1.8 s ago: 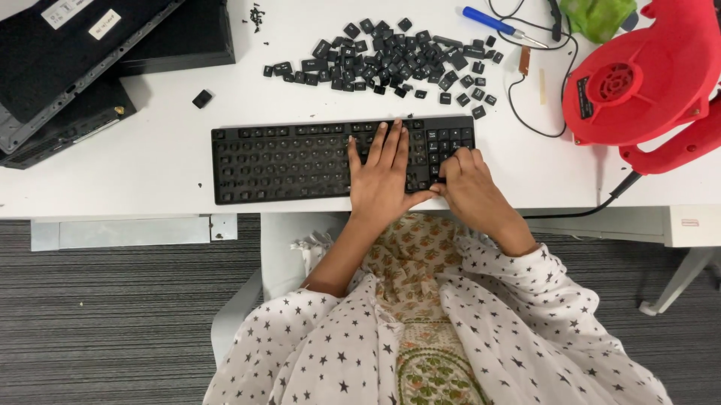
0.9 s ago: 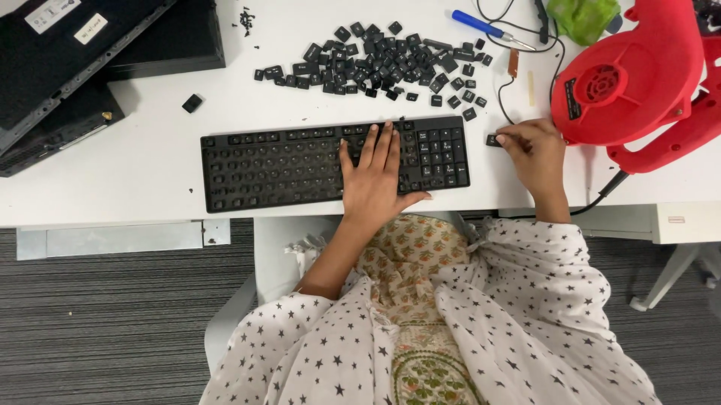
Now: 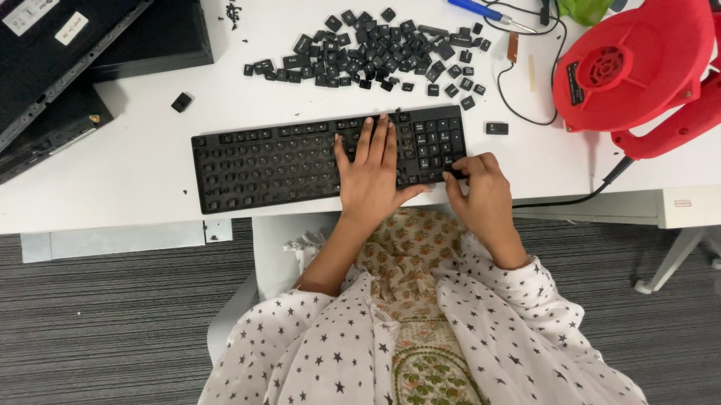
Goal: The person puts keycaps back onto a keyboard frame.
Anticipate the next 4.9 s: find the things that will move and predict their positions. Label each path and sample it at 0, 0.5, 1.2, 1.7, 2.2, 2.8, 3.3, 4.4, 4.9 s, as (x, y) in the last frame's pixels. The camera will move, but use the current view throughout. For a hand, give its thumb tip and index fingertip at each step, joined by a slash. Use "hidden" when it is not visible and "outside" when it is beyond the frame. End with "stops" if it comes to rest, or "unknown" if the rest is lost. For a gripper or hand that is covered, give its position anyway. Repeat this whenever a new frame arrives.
small black keycap: (453, 172) hidden hidden hidden hidden (493, 139) stops
right hand: (449, 176)/(458, 169) (439, 175)/(458, 156) (456, 178)/(458, 161) (455, 178)/(452, 163) (509, 140)/(507, 130) (485, 146)/(498, 129) (464, 166)/(478, 153) (471, 165)/(473, 159) (464, 166)/(473, 155)

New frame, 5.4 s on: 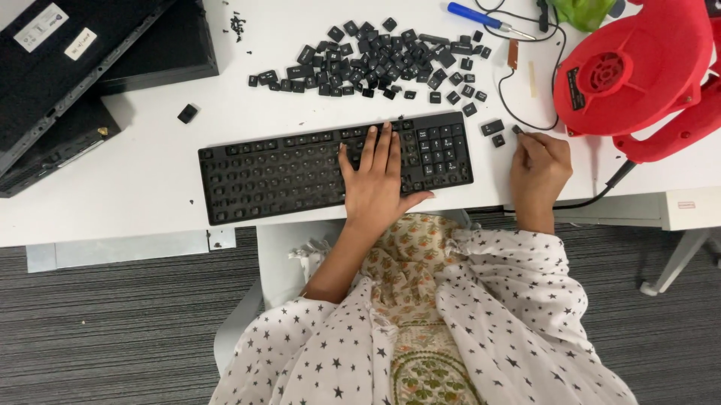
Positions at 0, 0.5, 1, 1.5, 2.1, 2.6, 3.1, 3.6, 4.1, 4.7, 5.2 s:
right hand: (522, 144)/(523, 134) (492, 155)/(494, 144) (462, 171)/(465, 158) (465, 171)/(458, 150) (468, 171)/(456, 153) (470, 171)/(457, 153) (470, 172)/(457, 155) (469, 173)/(458, 155) (463, 178)/(455, 154) (459, 173)/(448, 143) (468, 171)/(452, 154)

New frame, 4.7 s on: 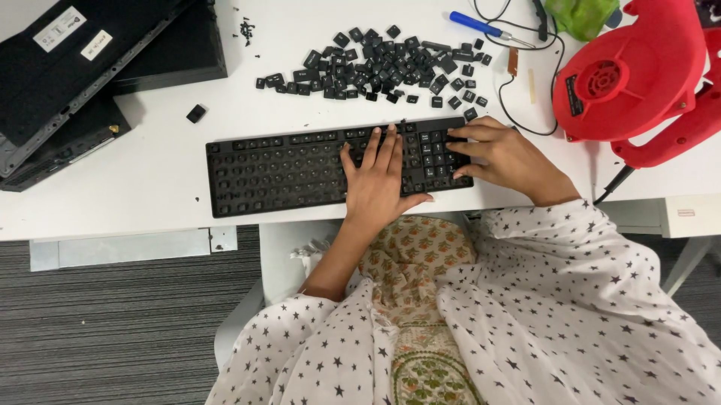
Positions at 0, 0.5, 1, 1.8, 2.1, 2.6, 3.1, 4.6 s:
small black keycap: hidden hidden (450, 157) (537, 149) (536, 133) stops
right hand: (460, 177)/(449, 147) (469, 176)/(454, 159) (470, 168)/(453, 154) (541, 155)/(543, 148) (541, 145)/(541, 135) (486, 165)/(492, 155) (451, 185)/(450, 165) (448, 187)/(453, 171)

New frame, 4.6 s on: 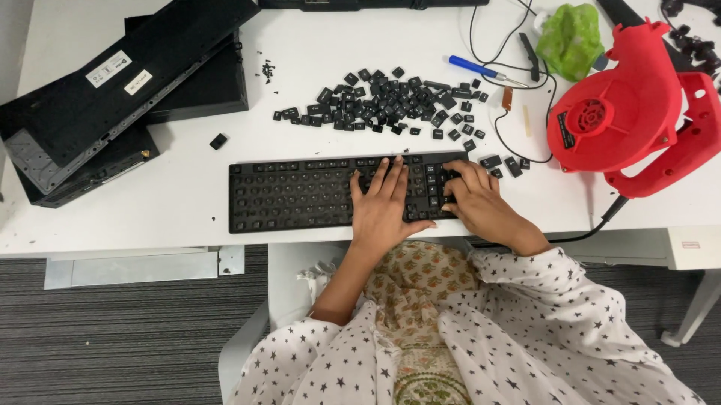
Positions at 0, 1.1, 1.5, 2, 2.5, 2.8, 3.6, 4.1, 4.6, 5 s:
small black keycap: hidden (453, 177) (484, 182) (538, 159) (507, 139) stops
small black keycap: hidden hidden hidden hidden hidden hidden hidden hidden (434, 192) (498, 151)
right hand: (446, 209)/(450, 194) (447, 194)/(447, 197) (494, 174)/(493, 176) (546, 150)/(541, 154) (505, 133)/(511, 132) (515, 129)/(516, 128) (438, 207)/(433, 186) (447, 201)/(436, 188) (442, 207)/(441, 201) (496, 159)/(505, 154)

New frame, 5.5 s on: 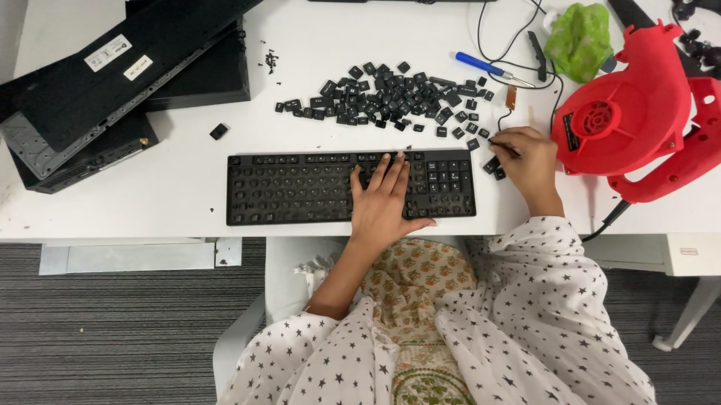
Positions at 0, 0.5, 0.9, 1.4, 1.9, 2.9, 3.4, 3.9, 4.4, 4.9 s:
small black keycap: hidden hidden hidden hidden (436, 172) (489, 153) (480, 154) stops
right hand: (493, 147)/(496, 136) (481, 162)/(483, 152) (442, 195)/(439, 181) (444, 199)/(436, 179) (444, 189)/(438, 174) (489, 157)/(492, 148) (488, 159)/(488, 148) (456, 192)/(456, 179) (454, 198)/(447, 176) (460, 204)/(440, 188)

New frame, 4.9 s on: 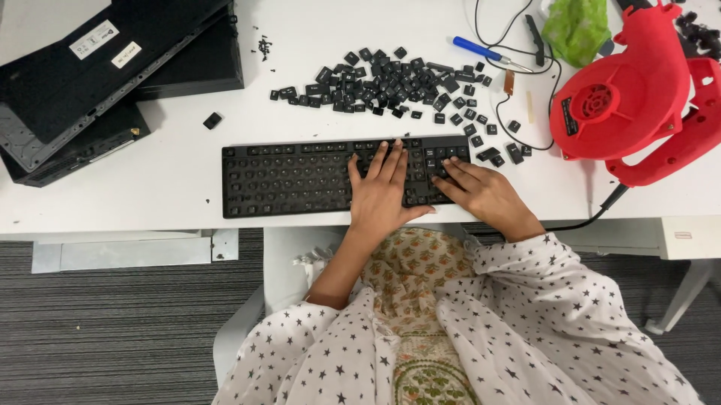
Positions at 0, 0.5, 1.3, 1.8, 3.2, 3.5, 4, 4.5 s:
small black keycap: hidden hidden (478, 152) (501, 139) (493, 136) stops
small black keycap: hidden hidden hidden hidden hidden (458, 164) (470, 167) (504, 135)
right hand: (457, 192)/(437, 176) (460, 187)/(443, 173) (475, 159)/(480, 144) (502, 141)/(503, 135) (464, 187)/(458, 168) (466, 182)/(460, 165) (476, 176)/(472, 172) (512, 138)/(507, 133)

